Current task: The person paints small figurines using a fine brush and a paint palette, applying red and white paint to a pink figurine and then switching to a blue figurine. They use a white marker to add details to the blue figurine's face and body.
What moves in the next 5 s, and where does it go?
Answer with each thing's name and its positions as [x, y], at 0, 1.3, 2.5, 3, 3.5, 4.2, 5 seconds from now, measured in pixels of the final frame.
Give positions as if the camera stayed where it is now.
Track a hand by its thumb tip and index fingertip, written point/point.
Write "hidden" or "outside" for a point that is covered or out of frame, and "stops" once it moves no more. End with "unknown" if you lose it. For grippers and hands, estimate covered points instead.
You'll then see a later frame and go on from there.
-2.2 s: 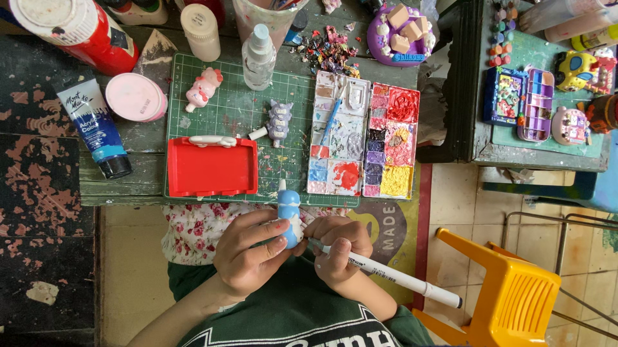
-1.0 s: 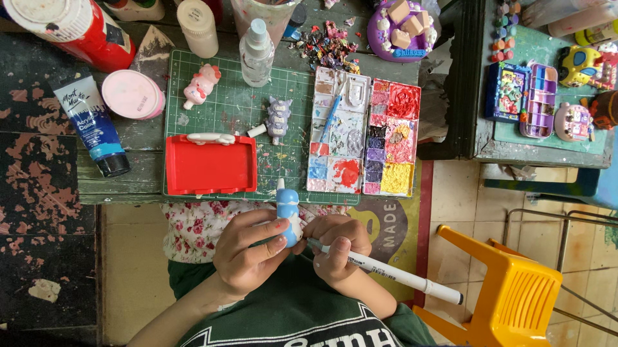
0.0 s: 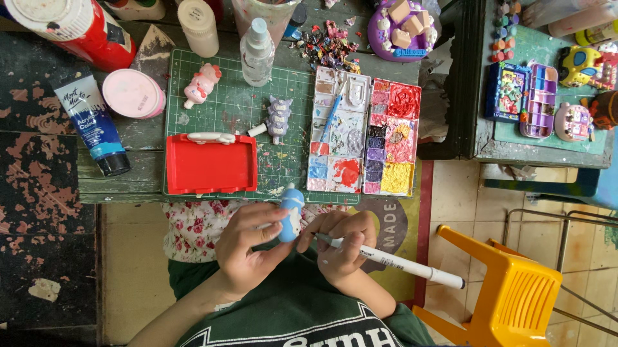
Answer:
blue and white figurine: [291, 214] [290, 235] [290, 234] [276, 216] [278, 213] [285, 219] [285, 217]
white marker pen: [389, 259] [386, 262] [393, 254] [385, 256] [368, 252] [373, 257] [375, 247]
left hand: [295, 237]/[277, 226] [298, 248]/[281, 222] [283, 236]/[285, 208] [261, 210]/[289, 196] [261, 209]/[286, 190] [271, 223]/[290, 200] [272, 223]/[289, 199]
right hand: [358, 238]/[338, 231] [341, 233]/[330, 232] [363, 228]/[345, 228] [362, 217]/[355, 215] [337, 220]/[330, 217] [327, 221]/[321, 225] [335, 217]/[326, 223]

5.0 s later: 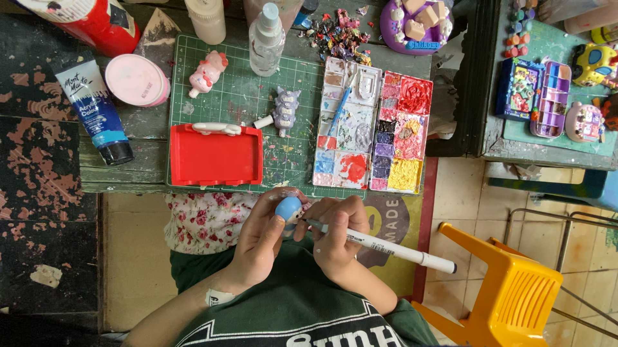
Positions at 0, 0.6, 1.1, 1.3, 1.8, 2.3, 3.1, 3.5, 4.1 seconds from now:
blue and white figurine: [290, 212] [280, 200] [306, 203] [301, 194] [292, 191] [303, 209] [302, 221] stops
white marker pen: [381, 245] [360, 233] [337, 171] [394, 180] [398, 226] [404, 246] [403, 252] stops
left hand: [277, 217]/[294, 194] [265, 190]/[296, 180] [291, 187]/[325, 182] [285, 183]/[318, 167] [273, 192]/[288, 162] [289, 222]/[297, 192] [293, 234]/[297, 205] stops
right hand: [342, 214]/[331, 219] [348, 177]/[332, 175] [335, 168]/[288, 178] [369, 149]/[347, 153] [386, 195]/[375, 191] [355, 213]/[353, 214] [352, 220]/[346, 223] stops

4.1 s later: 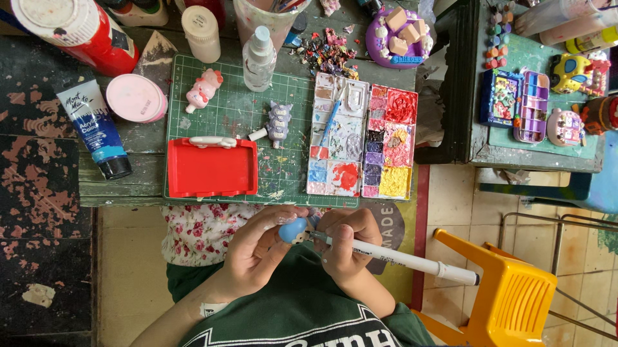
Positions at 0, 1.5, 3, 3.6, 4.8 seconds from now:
white marker pen: [394, 256] [395, 267] stops

